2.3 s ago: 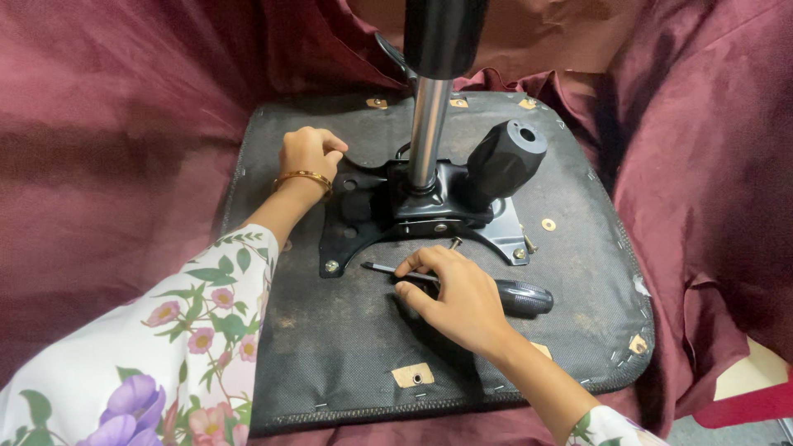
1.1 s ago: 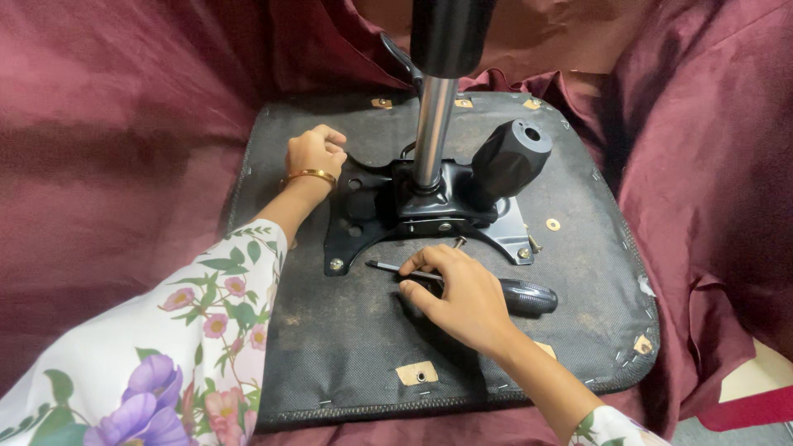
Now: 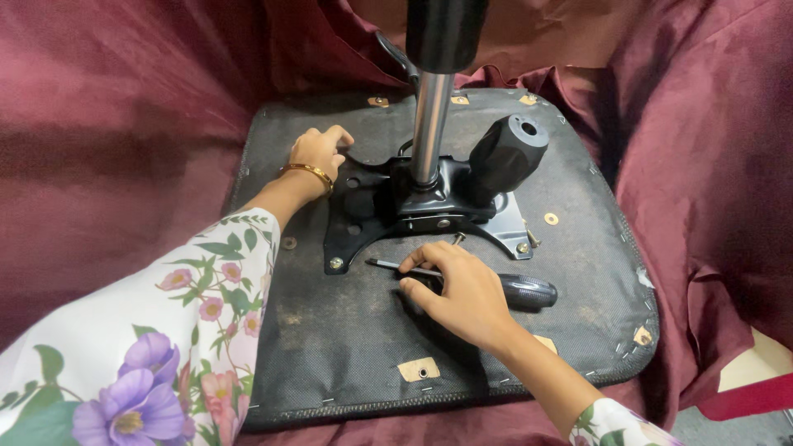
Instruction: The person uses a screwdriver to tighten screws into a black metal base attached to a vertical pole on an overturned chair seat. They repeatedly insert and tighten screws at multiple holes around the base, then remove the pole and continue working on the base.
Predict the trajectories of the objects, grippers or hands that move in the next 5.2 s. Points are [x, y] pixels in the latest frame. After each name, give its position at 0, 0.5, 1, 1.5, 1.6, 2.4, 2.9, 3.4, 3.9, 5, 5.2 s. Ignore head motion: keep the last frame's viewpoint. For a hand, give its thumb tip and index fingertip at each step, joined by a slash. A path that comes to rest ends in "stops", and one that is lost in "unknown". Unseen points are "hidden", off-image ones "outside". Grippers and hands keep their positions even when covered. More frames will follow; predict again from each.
black-handled screwdriver: [506, 287] [507, 286] [503, 285] [464, 277] [464, 277] [464, 277] [464, 277] [474, 286] [469, 281] stops
left hand: [340, 158]/[346, 142] [326, 164]/[328, 150] [372, 224]/[333, 146] [358, 235]/[329, 141] [349, 242]/[325, 142] [351, 227]/[323, 150] [310, 206]/[303, 157] [360, 279]/[331, 217] [448, 295]/[440, 284] [340, 150]/[336, 148] [340, 151]/[341, 147]
right hand: [405, 288]/[409, 270] [406, 285]/[410, 268] [412, 286]/[414, 260] [397, 112]/[440, 54] [383, 73]/[417, 16] [394, 47]/[406, 72] [443, 211]/[464, 144] [454, 286]/[464, 249] [455, 286]/[461, 248] stops

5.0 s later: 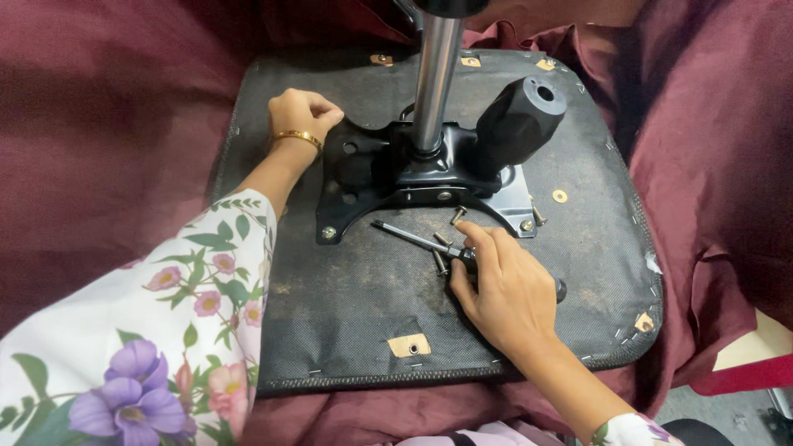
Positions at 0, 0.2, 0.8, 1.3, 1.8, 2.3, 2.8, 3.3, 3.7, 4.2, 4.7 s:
black-handled screwdriver: [468, 256] [469, 258] [468, 257] [455, 270] [483, 241] stops
long metal screw: hidden hidden hidden hidden [322, 122] [345, 154] [372, 193] [408, 244] stops
metal screw: [441, 239] [441, 239] [441, 239] [441, 239] [441, 239] [441, 239] [446, 246] [375, 166] [336, 123] hidden hidden
left hand: [338, 114]/[333, 111] [337, 115]/[339, 110] [335, 118]/[336, 111] [340, 120]/[332, 116] [327, 100]/[305, 90] [439, 259]/[425, 247] [450, 251]/[439, 244] [323, 103]/[325, 108] [332, 106]/[330, 117] [341, 111]/[339, 111] [342, 121]/[337, 116]
right hand: [459, 259]/[465, 223] [458, 260]/[464, 224] [457, 261]/[463, 226] [447, 277]/[451, 253] [473, 248]/[484, 231] [486, 251]/[489, 238] stops

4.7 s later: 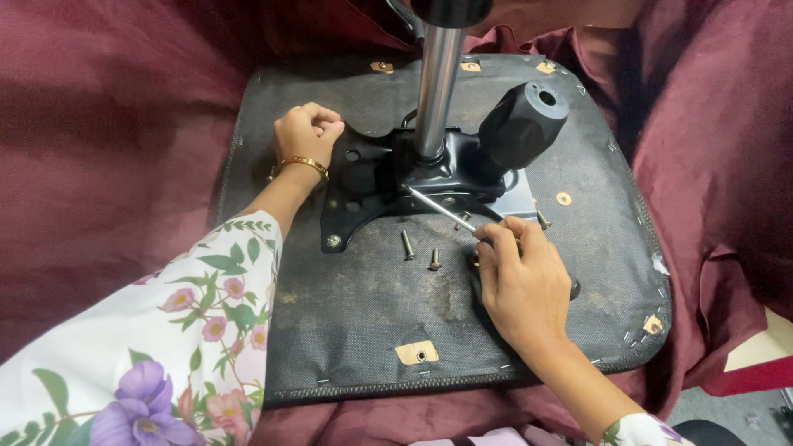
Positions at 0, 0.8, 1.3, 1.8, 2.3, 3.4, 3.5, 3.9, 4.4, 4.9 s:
black-handled screwdriver: [487, 239] [485, 247] [510, 237] [501, 244] [497, 253] [499, 247] [500, 246] [500, 247] [488, 253] [485, 249]
metal screw: hidden [336, 86] [344, 127] [354, 178] [367, 243] stops
metal screw: [435, 259] [435, 259] [435, 259] [420, 269] hidden [334, 126] [334, 126] [332, 127] [328, 128] [325, 129]
left hand: [339, 126]/[334, 121] [334, 59]/[331, 62] [382, 228]/[388, 226] [441, 268]/[431, 258] [347, 179]/[336, 179] [330, 122]/[338, 115] [337, 118]/[336, 108] [329, 126]/[331, 113] [337, 124]/[337, 111] [319, 111]/[322, 105]
right hand: [481, 248]/[484, 234] [488, 242]/[487, 220] [496, 238]/[513, 227] [486, 246]/[499, 237] [478, 249]/[490, 240] [477, 244]/[491, 234] [477, 242]/[491, 233] [477, 243]/[490, 234] [470, 253]/[481, 244] [474, 247]/[485, 237]

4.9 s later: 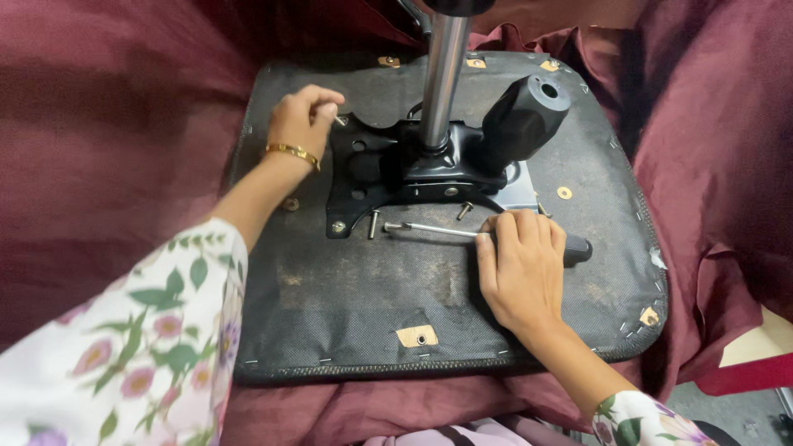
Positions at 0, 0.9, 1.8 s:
black-handled screwdriver: [489, 238] [521, 238] [521, 271]
metal screw: [339, 120] [430, 217] hidden
left hand: [334, 105]/[337, 99] [431, 226]/[423, 215] [484, 232]/[494, 212]
right hand: [479, 236]/[490, 227] [508, 233]/[515, 227] [491, 242]/[501, 247]

